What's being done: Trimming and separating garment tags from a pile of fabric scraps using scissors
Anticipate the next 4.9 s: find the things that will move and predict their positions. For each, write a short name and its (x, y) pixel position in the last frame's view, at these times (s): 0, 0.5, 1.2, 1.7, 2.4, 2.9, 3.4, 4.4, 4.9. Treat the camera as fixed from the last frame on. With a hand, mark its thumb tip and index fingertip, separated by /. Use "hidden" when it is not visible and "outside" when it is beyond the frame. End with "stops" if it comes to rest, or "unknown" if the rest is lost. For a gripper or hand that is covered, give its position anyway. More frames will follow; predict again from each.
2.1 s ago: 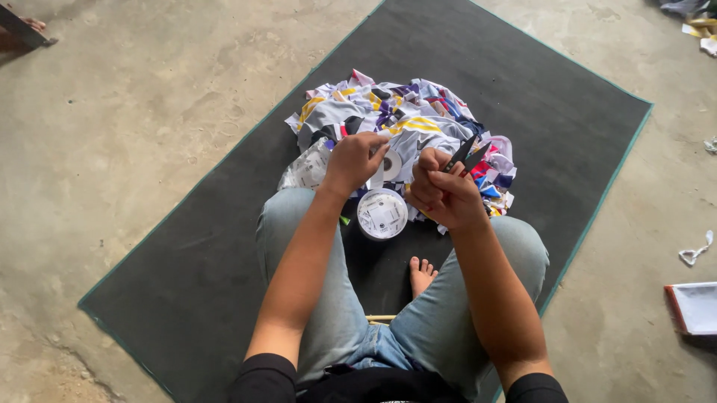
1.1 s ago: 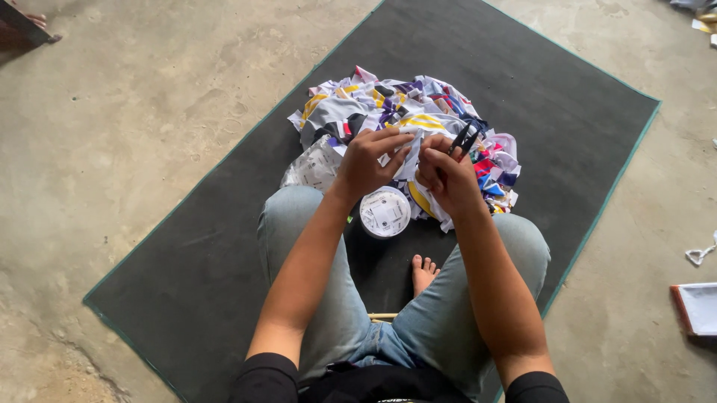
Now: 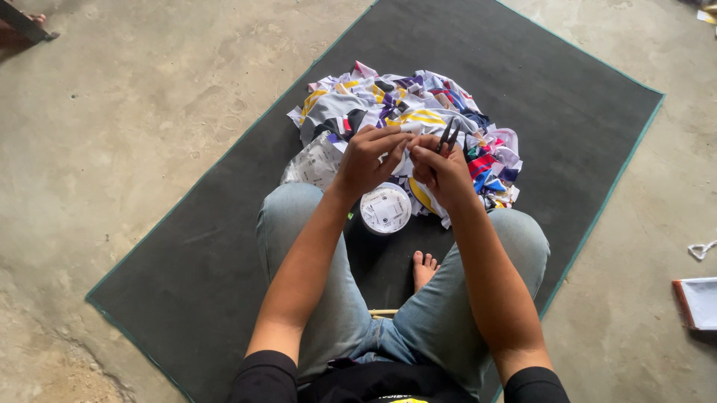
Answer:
black thread snips with red handle: (448, 138) (451, 137) (450, 138) (453, 140) (440, 144) (477, 140) (457, 135) (469, 133) (472, 126)
white strip of printed garment tags: (408, 146) (409, 147) (405, 147) (409, 148) (407, 149) (400, 140) (402, 135) (419, 157) (425, 142)
left hand: (412, 142)/(417, 131) (414, 142)/(421, 131) (406, 139)/(412, 135) (410, 145)/(416, 138) (409, 143)/(410, 140) (403, 134)/(403, 135) (402, 131)/(402, 135) (410, 190)/(401, 178) (415, 119)/(428, 150)
right hand: (417, 149)/(409, 145) (420, 148)/(412, 143) (420, 146)/(411, 141) (422, 149)/(415, 143) (416, 149)/(410, 146) (461, 160)/(460, 146) (431, 139)/(432, 148) (442, 131)/(432, 127) (431, 126)/(424, 125)

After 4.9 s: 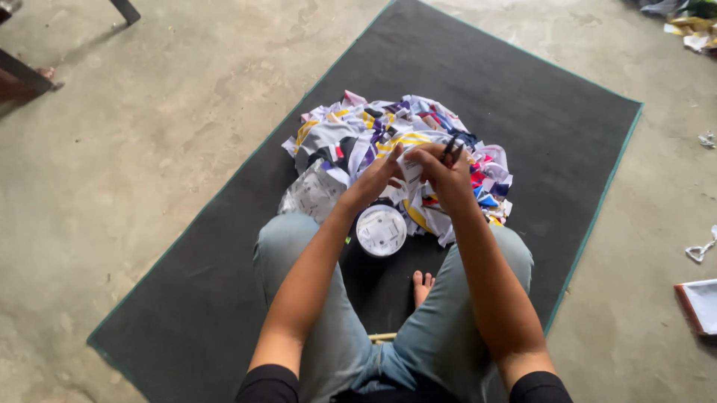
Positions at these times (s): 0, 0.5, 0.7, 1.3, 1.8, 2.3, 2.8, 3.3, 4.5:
black thread snips with red handle: (451, 151) (440, 154) (434, 173) (441, 157) (464, 103) (493, 112) (488, 114) (417, 154) (425, 117)
white strip of printed garment tags: (410, 168) (403, 191) (402, 210) (403, 169) (435, 131) (452, 139) (416, 128) (355, 132) (399, 136)
left hand: (399, 147)/(415, 175) (384, 208)/(388, 199) (386, 248)/(391, 237) (409, 189)/(403, 161) (419, 154)/(422, 132) (419, 180)/(414, 164) (368, 124)/(363, 126) (350, 112)/(346, 120) (399, 130)/(402, 99)
right hand: (414, 153)/(408, 153) (413, 153)/(413, 164) (410, 173)/(409, 186) (406, 168)/(408, 167) (440, 117)/(424, 100) (477, 129)/(464, 111) (470, 128)/(445, 107) (396, 165)/(383, 158) (401, 121)/(400, 126)

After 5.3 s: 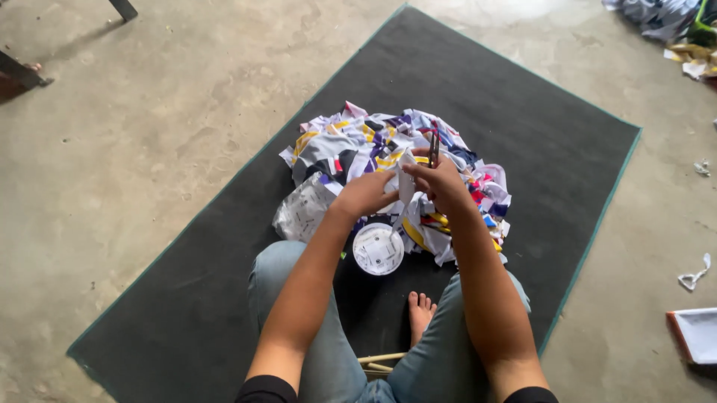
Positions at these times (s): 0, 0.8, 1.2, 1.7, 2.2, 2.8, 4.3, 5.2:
black thread snips with red handle: (434, 151) (427, 163) (416, 163) (420, 181) (476, 179) (478, 157) (453, 185) (436, 186)
white strip of printed garment tags: (404, 179) (409, 188) (390, 171) (377, 170) (395, 170) (428, 186) (403, 174) (410, 191)
left hand: (404, 194)/(396, 177) (387, 172)/(394, 150) (375, 156)/(385, 144) (347, 150)/(356, 140) (337, 147)/(343, 143) (365, 192)/(360, 171) (403, 159)/(400, 160) (411, 212)/(413, 177)
right hand: (399, 164)/(409, 151) (405, 191)/(403, 155) (393, 181)/(396, 171) (397, 199)/(397, 198) (442, 199)/(439, 192) (448, 169)/(446, 174) (419, 201)/(423, 196) (410, 195)/(415, 196)

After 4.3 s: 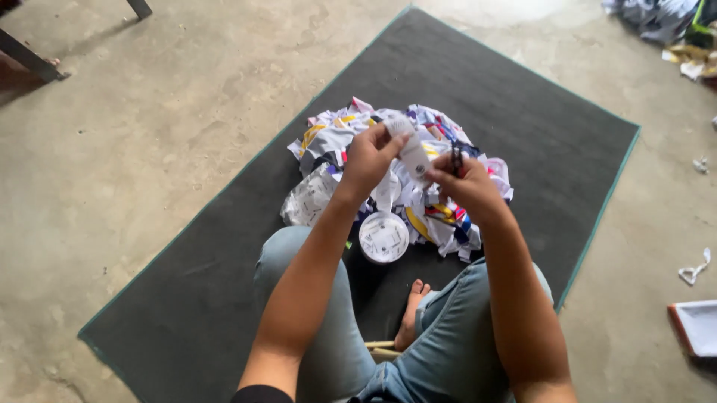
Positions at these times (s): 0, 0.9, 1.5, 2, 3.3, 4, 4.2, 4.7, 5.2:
black thread snips with red handle: (457, 159) (440, 166) (457, 164) (472, 164) (442, 175) (440, 182) (434, 188) (435, 187) (429, 187)
white strip of printed garment tags: (410, 149) (416, 170) (420, 186) (376, 168) (407, 194) (402, 192) (404, 192) (403, 189) (404, 197)
left hand: (411, 134)/(407, 137) (417, 189)/(419, 156) (426, 186)/(429, 163) (369, 152)/(366, 133) (414, 197)/(419, 164) (407, 192)/(410, 153) (411, 196)/(414, 154) (410, 195)/(412, 152) (413, 196)/(416, 158)
right hand: (425, 174)/(429, 170) (415, 174)/(420, 176) (430, 173)/(434, 172) (460, 185)/(461, 167) (418, 184)/(419, 185) (449, 162)/(425, 189) (435, 170)/(434, 193) (426, 174)/(435, 178) (421, 174)/(430, 179)

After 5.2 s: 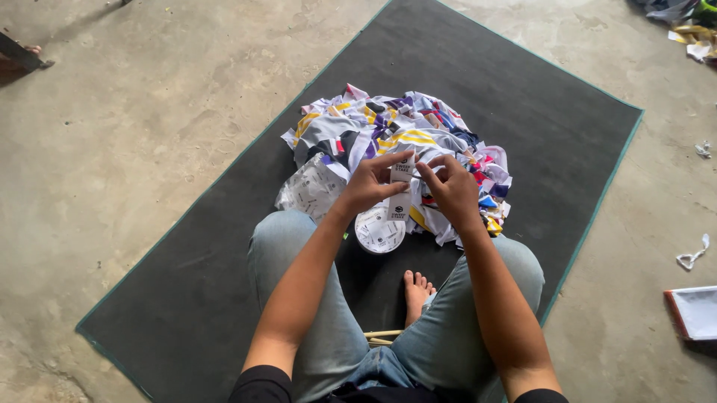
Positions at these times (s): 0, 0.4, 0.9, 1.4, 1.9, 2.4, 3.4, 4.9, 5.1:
black thread snips with red handle: (426, 177) (425, 178) (423, 179) (422, 180) (422, 181) (422, 181) (421, 181) (428, 177) (444, 178)
right hand: (417, 164)/(427, 168) (419, 164)/(433, 177) (433, 165)/(436, 179) (432, 166)/(434, 180) (433, 167)/(434, 180) (435, 166)/(435, 180) (431, 167)/(432, 182) (443, 164)/(444, 176) (446, 163)/(442, 168)

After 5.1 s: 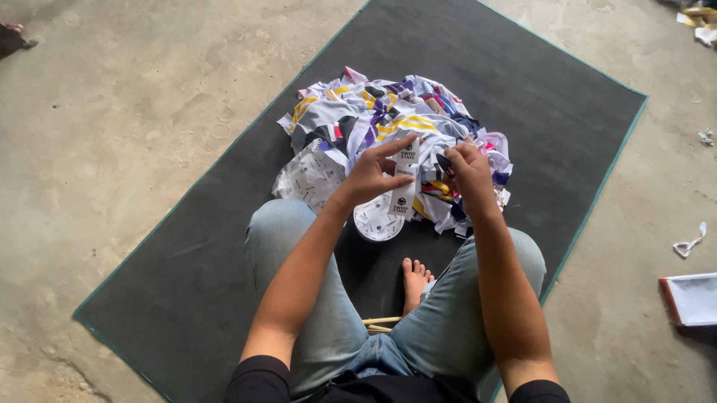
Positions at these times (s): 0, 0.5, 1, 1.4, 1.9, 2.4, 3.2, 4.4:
black thread snips with red handle: (445, 166) (416, 184) (437, 176) (439, 196) (428, 180) (439, 197) (380, 220) (401, 186)
white strip of printed garment tags: (403, 179) (402, 186) (399, 190) (415, 192) (396, 172) (408, 186) (347, 131) (372, 155)
single cut white garment tag: hidden hidden hidden hidden hidden (421, 177) (376, 219) hidden
left hand: (412, 180)/(415, 129) (409, 183)/(412, 138) (405, 188)/(414, 148) (425, 191)/(426, 148) (404, 170)/(396, 130) (415, 181)/(418, 146) (355, 138)/(336, 111) (375, 167)/(371, 134)
right hand: (447, 150)/(443, 155) (409, 171)/(404, 178) (431, 168)/(422, 168) (427, 180)/(420, 182) (417, 164)/(409, 160) (426, 179)/(423, 177) (382, 215)/(380, 214) (424, 177)/(391, 175)

